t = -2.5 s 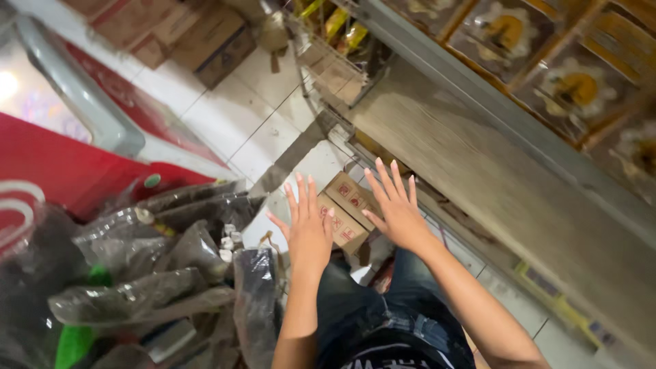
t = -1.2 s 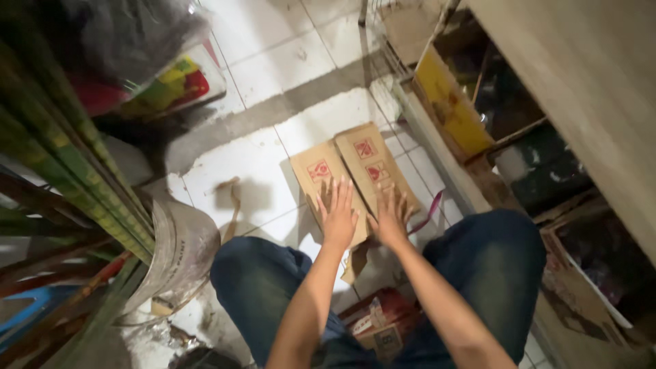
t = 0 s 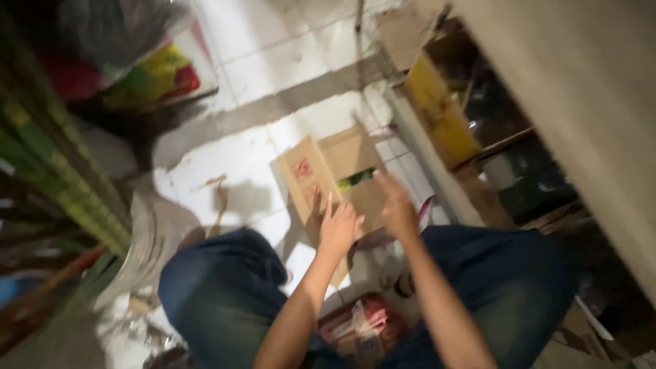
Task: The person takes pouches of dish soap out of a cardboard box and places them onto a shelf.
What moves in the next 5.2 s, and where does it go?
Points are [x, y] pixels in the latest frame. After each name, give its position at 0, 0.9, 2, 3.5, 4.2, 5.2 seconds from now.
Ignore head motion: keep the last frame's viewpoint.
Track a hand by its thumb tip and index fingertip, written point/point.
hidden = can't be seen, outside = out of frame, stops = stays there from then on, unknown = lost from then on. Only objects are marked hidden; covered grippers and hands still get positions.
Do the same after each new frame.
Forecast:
brown cardboard box: [343, 190] [343, 178] [338, 185] [340, 172] [339, 192] [342, 182]
left hand: [360, 220]/[351, 217] [333, 195]/[313, 176] [297, 197]/[299, 175] [302, 191]/[301, 167] [322, 187]/[319, 179] [305, 153]/[297, 122]
right hand: [393, 204]/[379, 174] [381, 177]/[385, 153] [368, 194]/[378, 174] [372, 163]/[375, 143] [379, 219]/[374, 200] [345, 180]/[350, 163]

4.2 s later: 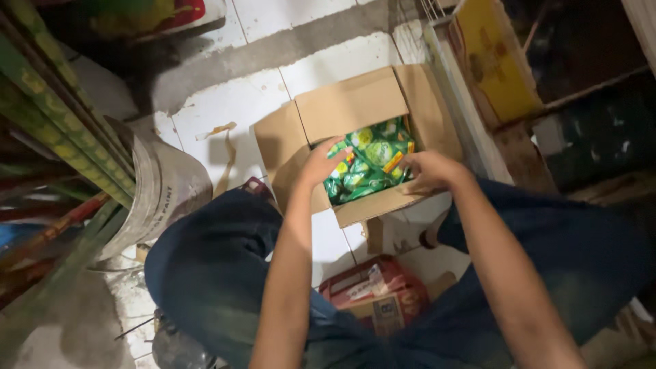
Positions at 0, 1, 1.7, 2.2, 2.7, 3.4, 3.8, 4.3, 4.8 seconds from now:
brown cardboard box: [361, 154] [366, 141] [361, 143] [352, 147] [357, 135] [357, 134] [358, 140] stops
green Sunlight dish soap pouch: hidden hidden [385, 151] [385, 151] [385, 151] [385, 151] [387, 145] [387, 160] [460, 196]
left hand: [347, 151]/[342, 141] [331, 108]/[325, 69] [332, 118]/[318, 87] [317, 176]/[290, 163] [320, 165]/[299, 153] [329, 170]/[301, 152] [363, 152]/[348, 127] [368, 155]/[370, 120] [436, 196]/[431, 176]
right hand: [409, 194]/[404, 171] [373, 144]/[381, 125] [372, 157]/[383, 134] [404, 171]/[410, 148] [414, 164]/[418, 136] [385, 158]/[402, 140] [378, 159]/[396, 146] [395, 156]/[401, 148] [479, 146]/[471, 130]

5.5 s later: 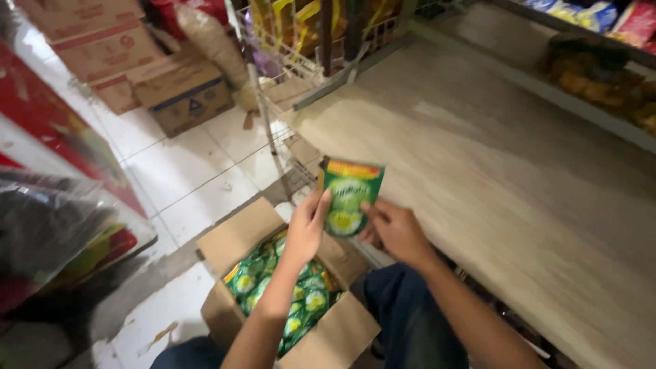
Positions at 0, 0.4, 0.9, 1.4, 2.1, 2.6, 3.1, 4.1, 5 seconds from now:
green Sunlight dish soap pouch: [350, 197] [431, 88] [443, 68] [437, 69] [435, 65] hidden hidden [319, 114] [319, 114]
green Sunlight dish soap pouch: hidden hidden hidden hidden hidden hidden [305, 294] [289, 228] [266, 238]
left hand: [329, 194]/[327, 203] [394, 115]/[397, 90] [403, 111]/[409, 83] [404, 115]/[409, 82] [405, 118]/[406, 82] [299, 239]/[299, 218] [275, 281]/[275, 273] [259, 242]/[262, 236] [240, 245]/[252, 240]
right hand: [365, 206]/[361, 218] [437, 99]/[432, 113] [443, 87]/[440, 95] [431, 99]/[435, 100] [430, 98]/[439, 97] [329, 185]/[328, 177] [313, 292]/[311, 278] [311, 221]/[312, 219] [306, 232]/[297, 234]

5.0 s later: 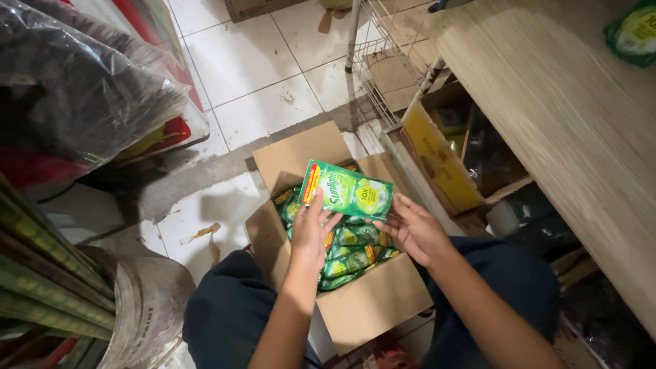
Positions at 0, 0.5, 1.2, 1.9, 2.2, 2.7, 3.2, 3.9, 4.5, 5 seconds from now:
green Sunlight dish soap pouch: [346, 191] [343, 191] [334, 199] [359, 205] [360, 210] [363, 208] [332, 199] [362, 217] [357, 228] [410, 195]
left hand: [316, 193]/[328, 188] [303, 192]/[323, 189] [355, 212]/[346, 197] [347, 217]/[347, 201] [347, 222]/[347, 210] [336, 207]/[354, 213] [318, 202]/[318, 194] [354, 215]/[355, 212] [350, 206]/[350, 204] [393, 197]/[385, 187]
right hand: [398, 199]/[383, 196] [392, 202]/[382, 195] [378, 215]/[367, 202] [376, 218]/[378, 211] [378, 218]/[381, 213] [381, 212]/[382, 207] [372, 228]/[363, 205] [393, 194]/[385, 189] [377, 213]/[369, 201] [430, 202]/[420, 193]

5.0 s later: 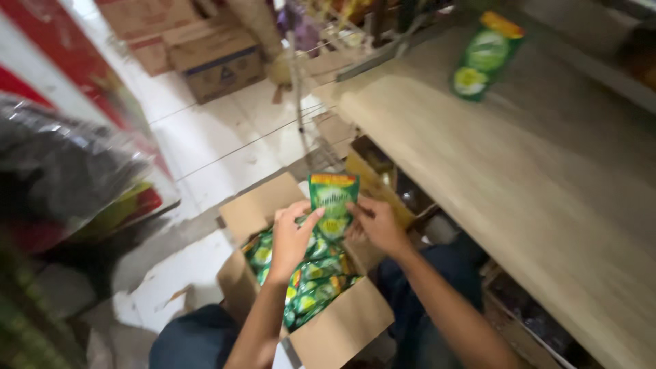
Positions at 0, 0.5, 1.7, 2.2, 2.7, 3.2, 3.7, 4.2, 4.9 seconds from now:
green Sunlight dish soap pouch: [333, 205] [458, 74] [479, 64] [470, 78] stops
green Sunlight dish soap pouch: hidden hidden hidden hidden hidden [322, 265] [333, 254] [305, 223] [297, 227]
left hand: [320, 208]/[315, 203] [439, 67]/[438, 68] [448, 85]/[453, 70] [416, 119]/[412, 95] [286, 261]/[291, 253] [297, 250]/[302, 240] [333, 272]/[326, 245] [302, 235]/[308, 226] [301, 229]/[299, 221]
right hand: [349, 208]/[343, 204] [482, 77]/[476, 88] [477, 100]/[489, 87] [495, 83]/[512, 67] [314, 245]/[313, 241] [336, 268]/[334, 263] [336, 252]/[341, 246] [332, 235]/[326, 233] [325, 233]/[320, 225]

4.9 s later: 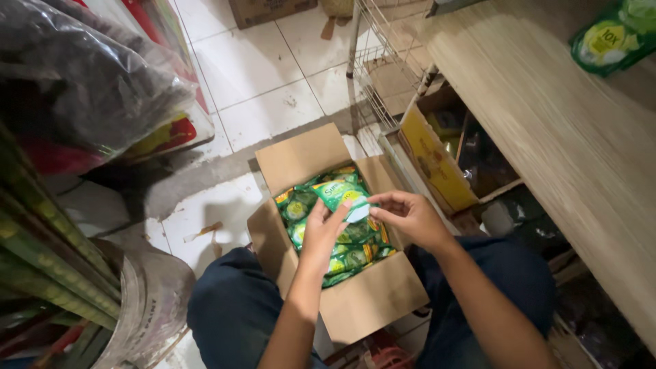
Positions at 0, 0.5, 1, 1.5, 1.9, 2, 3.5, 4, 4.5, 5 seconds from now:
green Sunlight dish soap pouch: [342, 199] [355, 203] [360, 201] [340, 192] [361, 197] [374, 191] [630, 4] [600, 56] hidden hidden
left hand: [347, 203]/[344, 191] [345, 212]/[339, 196] [336, 203]/[350, 205] [329, 206]/[329, 192] [341, 202]/[345, 198] [355, 188]/[354, 184] [567, 34]/[563, 15] [398, 184]/[400, 164] [333, 209]/[341, 200] [339, 201]/[343, 192]
right hand: [375, 212]/[368, 201] [377, 206]/[376, 202] [380, 205]/[378, 199] [372, 219]/[367, 199] [379, 206]/[374, 205] [391, 200]/[385, 197] [595, 60]/[626, 49] [465, 147]/[470, 143] [350, 249]/[347, 234] [348, 233]/[351, 223]

